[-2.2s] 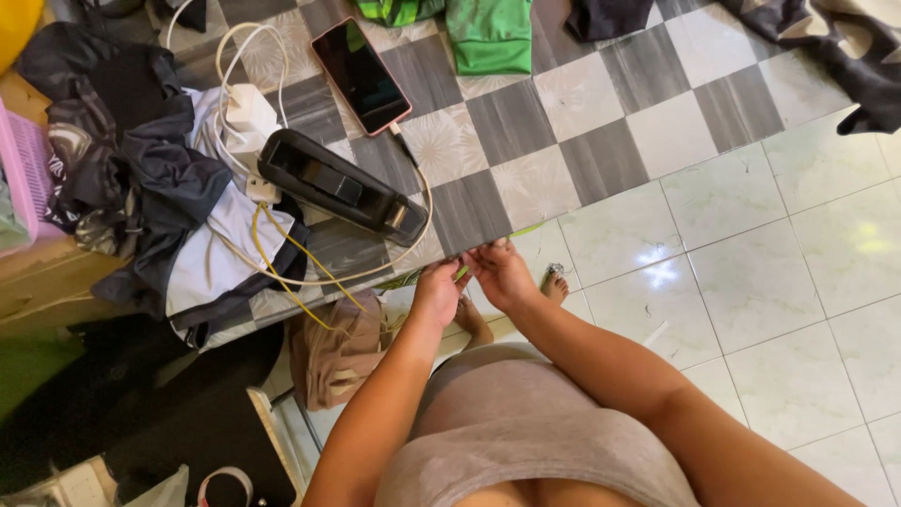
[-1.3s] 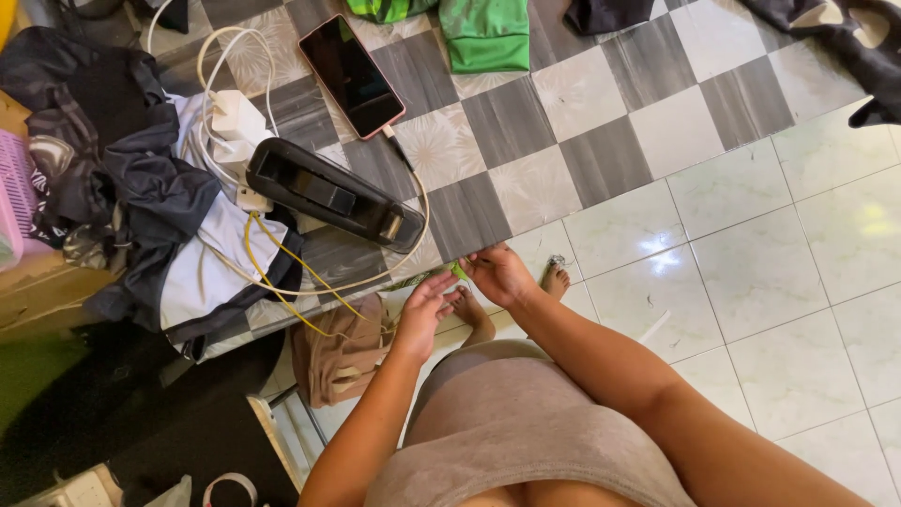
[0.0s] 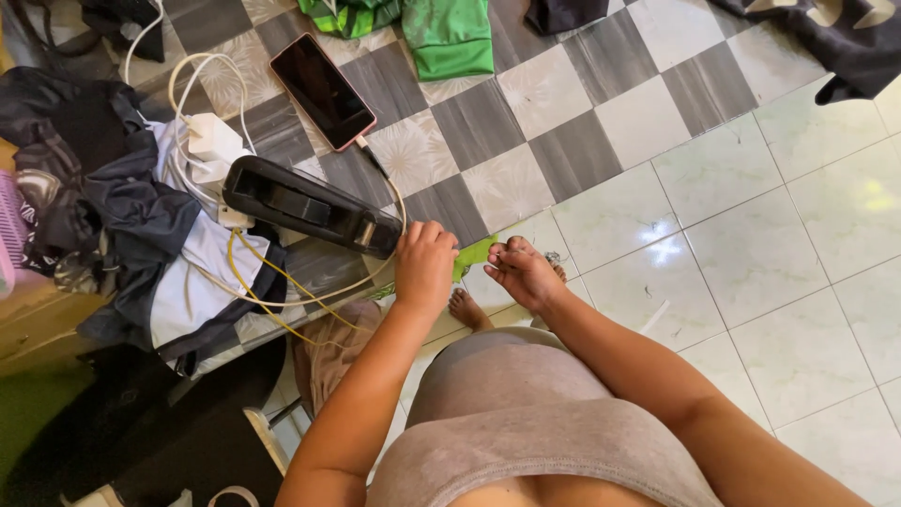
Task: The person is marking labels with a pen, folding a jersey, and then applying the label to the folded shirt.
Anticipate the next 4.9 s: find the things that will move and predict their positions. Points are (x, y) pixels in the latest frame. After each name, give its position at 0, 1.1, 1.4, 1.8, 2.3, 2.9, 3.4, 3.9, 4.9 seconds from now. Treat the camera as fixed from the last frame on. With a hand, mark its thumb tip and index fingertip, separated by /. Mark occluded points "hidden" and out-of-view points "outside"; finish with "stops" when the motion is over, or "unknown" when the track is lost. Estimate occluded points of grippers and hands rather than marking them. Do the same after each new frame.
small roll of clear tape: (504, 256) (542, 258) (523, 258) (527, 252) (583, 232) (583, 257) (576, 244) (514, 283) (451, 297)
left hand: (457, 256)/(451, 247) (449, 272)/(446, 275) (451, 270)/(450, 276) (457, 277)/(454, 283) (498, 302)/(491, 306) (561, 293)/(557, 289) (517, 307)/(512, 311) (461, 325)/(461, 325) (396, 350)/(398, 332)
right hand: (501, 256)/(512, 250) (539, 260)/(549, 254) (518, 264)/(526, 254) (518, 263)/(524, 251) (578, 243)/(580, 232) (571, 287)/(576, 263) (560, 260)/(566, 249) (495, 314)/(503, 291) (429, 320)/(438, 305)

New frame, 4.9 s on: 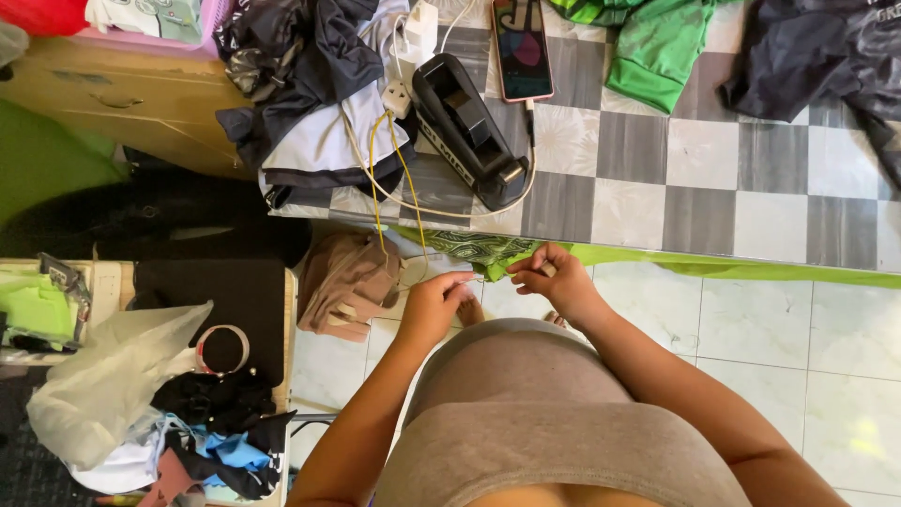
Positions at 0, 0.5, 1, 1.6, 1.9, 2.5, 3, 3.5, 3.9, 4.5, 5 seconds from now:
small roll of clear tape: (548, 268) (550, 267) (559, 270) (580, 269) (556, 230) (547, 199) (581, 203) (653, 258) (656, 289) (658, 287) (674, 302)
left hand: (466, 287)/(475, 274) (427, 312)/(454, 266) (536, 274)/(531, 249) (562, 253)/(563, 246) (531, 206)/(531, 204) (493, 145)/(491, 146) (469, 132)/(474, 136) (614, 226)/(609, 232) (630, 245)/(626, 239) (639, 241)/(636, 234) (645, 225)/(650, 214)
right hand: (516, 276)/(532, 268) (522, 273)/(536, 264) (538, 271)/(544, 261) (559, 271)/(581, 255) (542, 238)/(550, 241) (529, 195)/(530, 193) (566, 196)/(573, 194) (620, 250)/(647, 250) (632, 272)/(646, 284) (639, 266)/(651, 279) (653, 285)/(669, 293)

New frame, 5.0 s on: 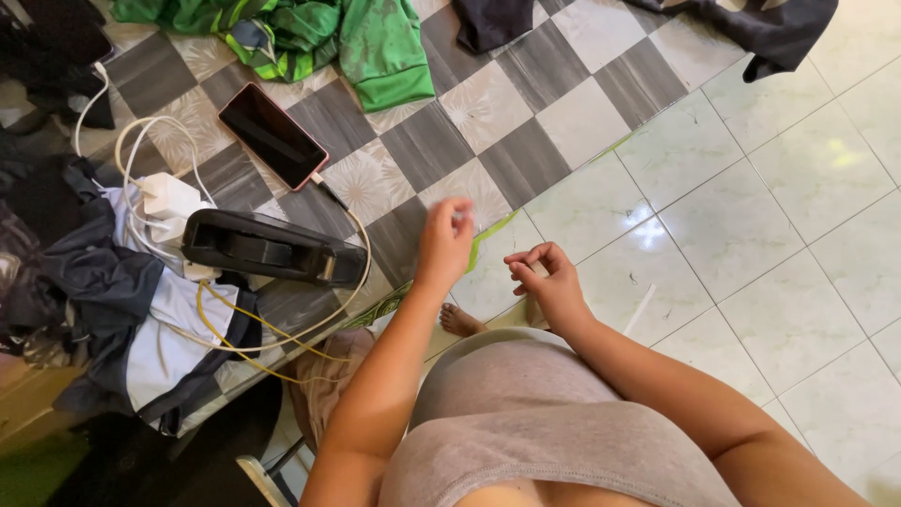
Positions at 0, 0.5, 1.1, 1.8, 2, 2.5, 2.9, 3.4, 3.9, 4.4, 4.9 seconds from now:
small roll of clear tape: (538, 268) (455, 271) (373, 270) (410, 256) (430, 261) (571, 229) (566, 223) (560, 228) (579, 244) (504, 281) (445, 301)
left hand: (472, 219)/(469, 206) (428, 267)/(424, 264) (289, 270)/(289, 272) (287, 275)/(288, 273) (357, 260)/(357, 259) (489, 217)/(513, 201) (491, 206)/(518, 183) (495, 225)/(521, 204) (485, 220)/(505, 175) (473, 270)/(470, 265) (422, 308)/(418, 300)
right hand: (512, 266)/(529, 262) (440, 280)/(439, 264) (346, 283)/(366, 282) (382, 262)/(395, 263) (398, 279)/(420, 263) (542, 223)/(562, 226) (543, 217)/(558, 222) (537, 222)/(553, 226) (552, 239)/(568, 242) (487, 295)/(495, 285) (431, 321)/(431, 304)

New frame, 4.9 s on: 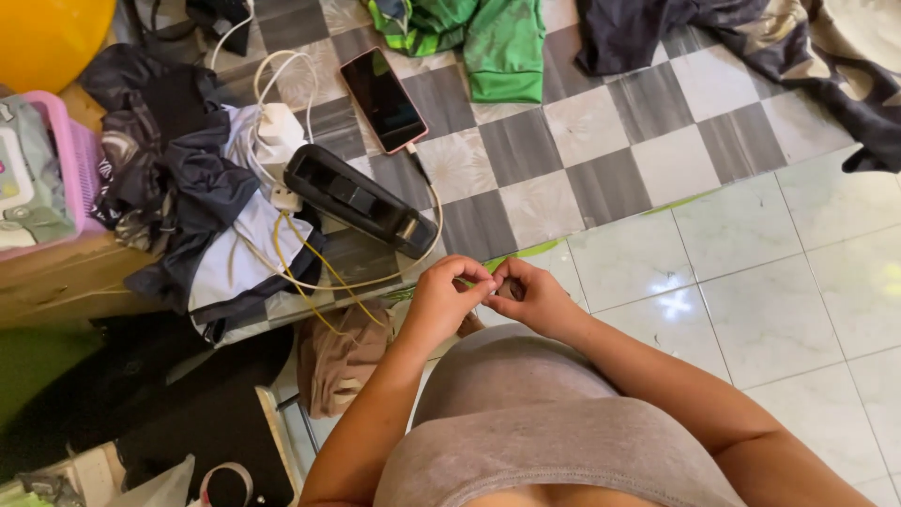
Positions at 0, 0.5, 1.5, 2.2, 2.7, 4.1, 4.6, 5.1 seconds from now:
small roll of clear tape: (510, 289) (478, 280) (451, 240) (527, 246) (650, 257) (590, 242) (484, 255) (476, 255)
left hand: (491, 287)/(489, 279) (449, 279)/(449, 274) (364, 221)/(360, 222) (463, 240)/(460, 235) (604, 220)/(601, 218) (543, 229)/(541, 223) (378, 217)/(376, 213) (381, 223)/(376, 218)
right hand: (491, 304)/(495, 288) (451, 291)/(478, 277) (432, 238)/(433, 237) (481, 253)/(502, 246) (618, 250)/(634, 255) (560, 243)/(571, 247) (460, 259)/(471, 256) (456, 251)/(457, 249)

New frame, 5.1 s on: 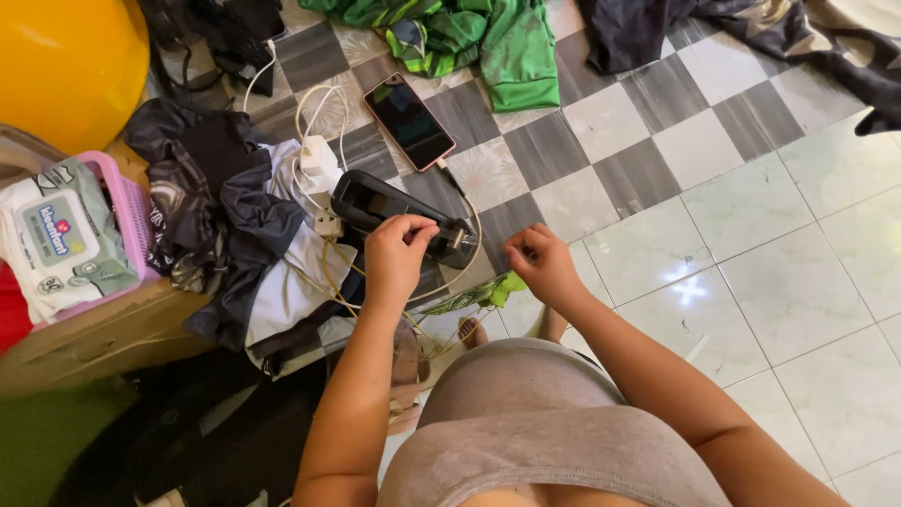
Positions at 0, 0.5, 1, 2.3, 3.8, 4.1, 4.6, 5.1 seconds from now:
small roll of clear tape: (528, 252) (555, 234) (626, 283) (707, 304) (576, 287) (516, 256) (498, 248) (557, 231)
left hand: (439, 231)/(433, 227) (462, 239)/(456, 232) (569, 251)/(572, 246) (567, 206)/(564, 188) (511, 261)/(513, 266) (454, 232)/(454, 235) (432, 224)/(430, 227) (436, 222)/(435, 225)
right hand: (508, 251)/(508, 249) (534, 232)/(545, 223) (600, 278)/(616, 276) (683, 291)/(700, 293) (548, 292)/(557, 282) (496, 256)/(498, 255) (480, 246)/(480, 247) (533, 224)/(537, 222)

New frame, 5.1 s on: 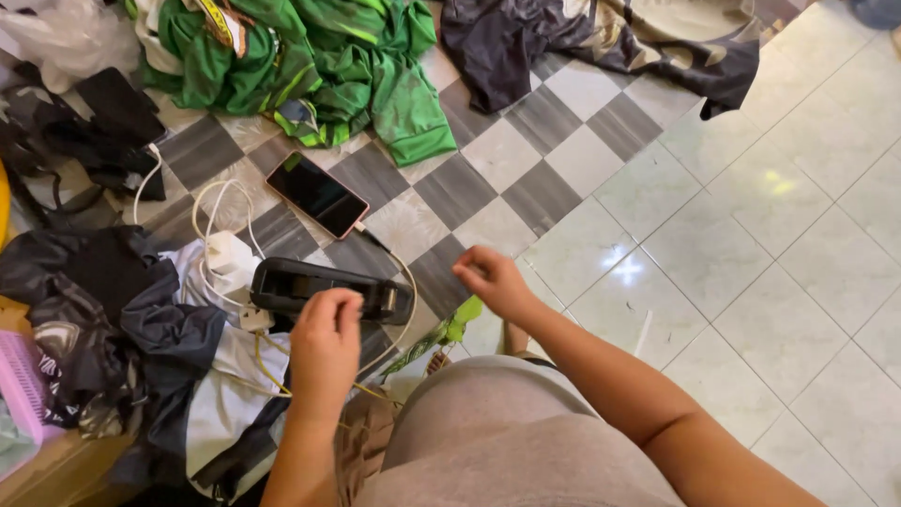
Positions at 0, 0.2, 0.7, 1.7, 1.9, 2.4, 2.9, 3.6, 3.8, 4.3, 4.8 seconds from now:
small roll of clear tape: (477, 270) (508, 266) (539, 312) (560, 312) (547, 321) (508, 326) (446, 324) (441, 303) (456, 286) (476, 308) (532, 311)
left hand: (355, 297)/(355, 300) (440, 294)/(437, 297) (486, 306)/(484, 305) (486, 257)/(479, 239) (499, 289)/(506, 283) (490, 316)/(486, 314) (405, 311)/(404, 311) (357, 301)/(353, 301) (338, 296)/(335, 298) (412, 307)/(409, 305) (485, 294)/(480, 293)
right hand: (453, 269)/(457, 266) (482, 266)/(489, 261) (508, 322)/(521, 313) (535, 311)/(547, 311) (522, 323)/(530, 318) (490, 331)/(483, 318) (427, 341)/(443, 330) (420, 301)/(422, 299) (441, 285)/(444, 279) (446, 331)/(472, 303) (512, 311)/(528, 305)

